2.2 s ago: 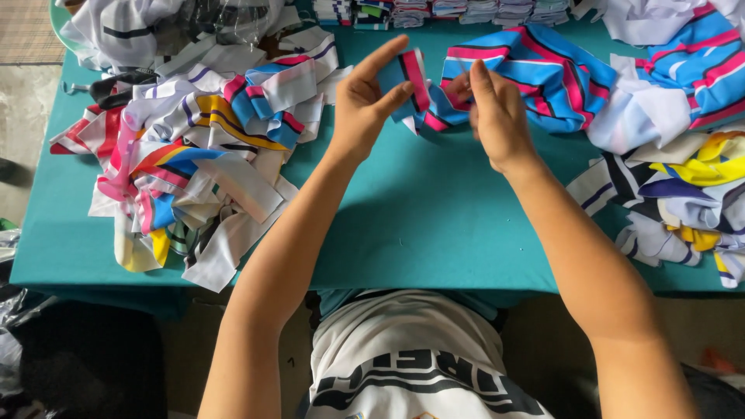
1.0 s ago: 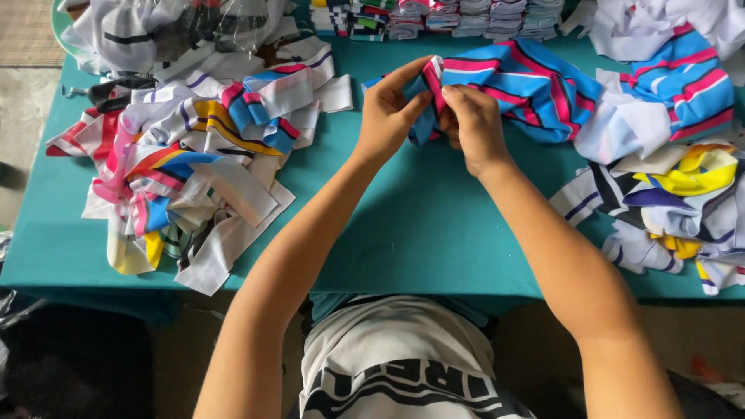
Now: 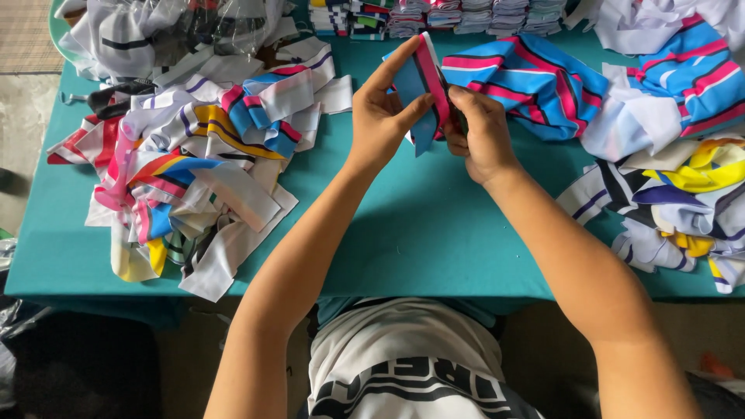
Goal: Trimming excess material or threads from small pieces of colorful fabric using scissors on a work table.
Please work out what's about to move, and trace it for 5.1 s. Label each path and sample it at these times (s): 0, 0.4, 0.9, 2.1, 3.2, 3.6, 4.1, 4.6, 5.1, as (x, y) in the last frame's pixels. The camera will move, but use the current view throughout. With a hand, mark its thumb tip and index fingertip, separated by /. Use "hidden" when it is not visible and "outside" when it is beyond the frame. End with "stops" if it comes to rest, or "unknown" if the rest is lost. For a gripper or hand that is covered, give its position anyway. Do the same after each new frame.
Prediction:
blue and pink striped fabric strip: (424, 88) (422, 88) (423, 89) (427, 86) (436, 90) stops
left hand: (432, 94)/(417, 41) (434, 96)/(416, 43) (433, 99)/(417, 43) (441, 100)/(419, 40) (448, 109)/(428, 43) (449, 109)/(429, 44) (448, 110)/(429, 45) (448, 111)/(430, 45) (452, 115)/(437, 49)

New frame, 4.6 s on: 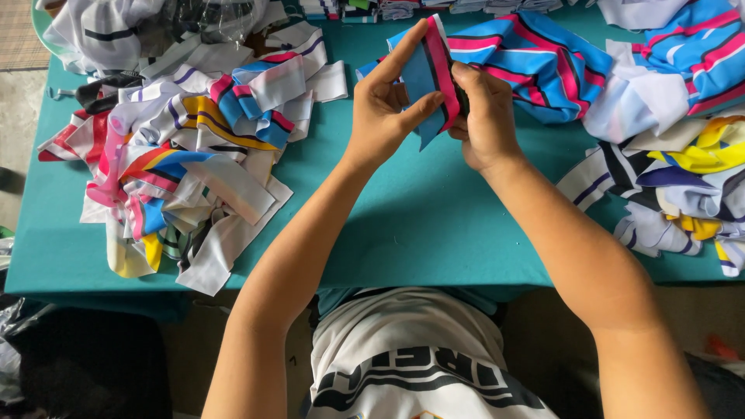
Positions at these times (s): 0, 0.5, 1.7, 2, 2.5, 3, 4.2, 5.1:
blue and pink striped fabric strip: (430, 74) (434, 77) (433, 77) (433, 75) (433, 75) (434, 77) (440, 82) (442, 84)
left hand: (443, 95)/(423, 26) (446, 100)/(430, 29) (446, 99)/(426, 27) (445, 99)/(427, 27) (447, 97)/(426, 26) (447, 102)/(430, 27) (455, 107)/(439, 30) (458, 111)/(445, 35)
right hand: (456, 68)/(455, 97) (458, 65)/(459, 96) (457, 70)/(460, 105) (459, 69)/(464, 102) (459, 70)/(464, 102) (463, 68)/(462, 100) (469, 63)/(459, 87) (472, 61)/(457, 80)

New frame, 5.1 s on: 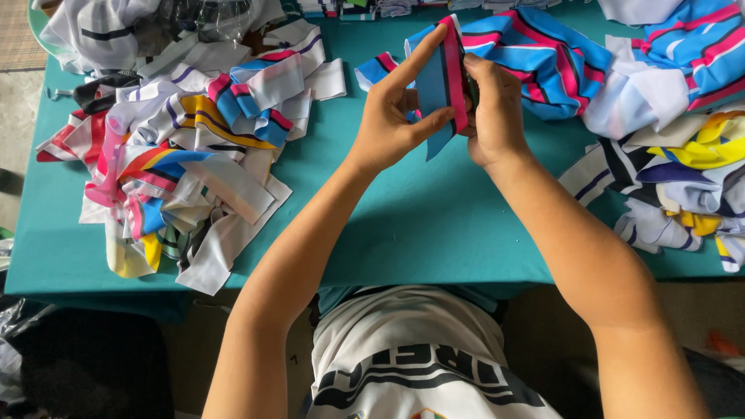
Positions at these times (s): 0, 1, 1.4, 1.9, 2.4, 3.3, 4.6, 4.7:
blue and pink striped fabric strip: (441, 81) (443, 81) (444, 86) (431, 77) (448, 104) (417, 81) (431, 103) (426, 101)
green-handled thread snips: (471, 87) (473, 85) (473, 80) (476, 74) (499, 45) (460, 85) (472, 65) (478, 57)
left hand: (457, 108)/(444, 32) (458, 109)/(447, 32) (455, 113)/(447, 37) (446, 98)/(430, 26) (461, 136)/(452, 37) (412, 65)/(369, 4) (425, 77)/(398, 108) (424, 78)/(409, 104)
right hand: (471, 58)/(456, 77) (472, 57)/(462, 80) (476, 58)/(469, 87) (476, 54)/(455, 76) (469, 46)/(457, 69) (427, 113)/(448, 119) (443, 77)/(451, 90) (445, 74)/(444, 77)

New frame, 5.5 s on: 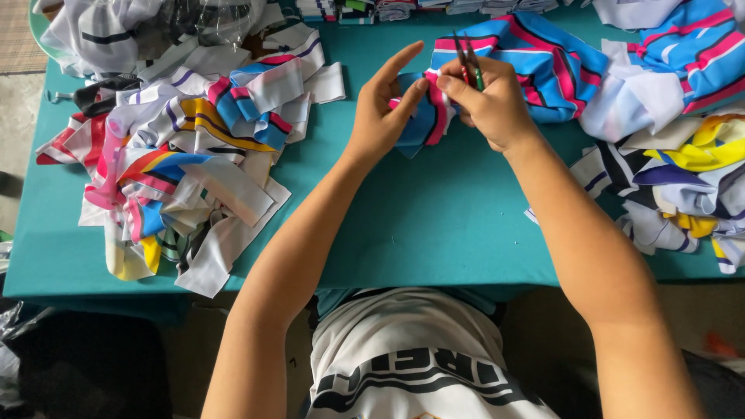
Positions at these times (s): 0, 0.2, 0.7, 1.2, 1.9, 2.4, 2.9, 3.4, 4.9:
blue and pink striped fabric strip: (426, 109) (422, 104) (406, 96) (395, 91) (407, 77) (409, 74) (412, 74) (418, 76) (424, 80)
green-handled thread snips: (469, 65) (461, 67) (454, 74) (433, 93) (442, 100) (445, 100) (447, 100) (449, 100) (456, 98)
left hand: (425, 84)/(421, 44) (416, 81)/(427, 52) (413, 75)/(398, 33) (396, 65)/(381, 17) (420, 78)/(396, 25) (424, 80)/(396, 23) (430, 83)/(400, 22) (434, 90)/(407, 25) (443, 96)/(414, 24)
right hand: (438, 78)/(438, 85) (434, 75)/(436, 76) (460, 57)/(438, 76) (439, 83)/(418, 104) (440, 79)/(445, 106) (441, 79)/(446, 105) (443, 78)/(449, 104) (447, 75)/(459, 105) (452, 72)/(465, 101)

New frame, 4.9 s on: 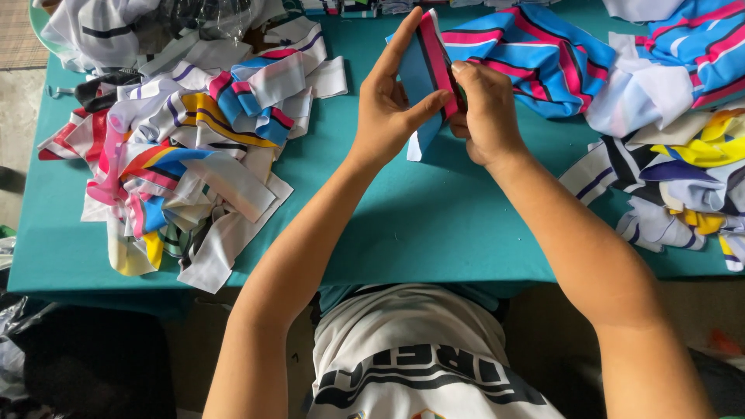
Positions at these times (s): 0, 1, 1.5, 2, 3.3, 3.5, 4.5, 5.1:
blue and pink striped fabric strip: (427, 74) (425, 72) (429, 74) (431, 75) (437, 76) (437, 76) (443, 79) (444, 82)
green-handled thread snips: (460, 93) (458, 92) (461, 90) (463, 89) (467, 86) (469, 84) (471, 76) (475, 68)
left hand: (447, 90)/(417, 17) (445, 88)/(412, 14) (450, 90)/(421, 16) (453, 92)/(423, 19) (459, 103)/(432, 24) (458, 101)/(428, 21) (463, 107)/(438, 27) (461, 111)/(448, 33)
right hand: (456, 66)/(469, 96) (456, 68)/(468, 98) (458, 65)/(472, 96) (461, 62)/(468, 94) (468, 58)/(448, 71) (469, 57)/(456, 79) (475, 56)/(456, 63) (480, 52)/(468, 82)

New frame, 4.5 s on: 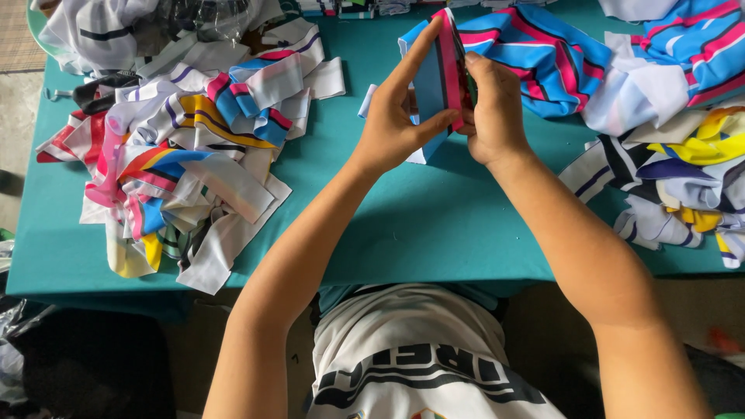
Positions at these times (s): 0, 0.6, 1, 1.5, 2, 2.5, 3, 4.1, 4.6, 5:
blue and pink striped fabric strip: (440, 79) (442, 83) (441, 85) (431, 79) (439, 86) (429, 103) (411, 79) (426, 105) (420, 110) (423, 111)
green-handled thread snips: (468, 77) (472, 69) (471, 67) (470, 60) (481, 43) (460, 66) (451, 79) (455, 71) (462, 65) (455, 65)
left hand: (460, 108)/(435, 28) (458, 112)/(445, 33) (453, 116)/(447, 37) (446, 103)/(436, 29) (449, 99)/(450, 41) (436, 79)/(414, 112) (393, 69)/(364, 10) (429, 84)/(407, 111) (421, 81)/(394, 24) (431, 83)/(432, 39)
right hand: (472, 56)/(453, 64) (477, 52)/(465, 83) (471, 54)/(470, 90) (475, 50)/(458, 82) (457, 58)/(475, 77) (429, 85)/(450, 86) (420, 114)/(445, 106) (431, 92)/(435, 85) (438, 80)/(440, 88) (435, 75)/(442, 96)

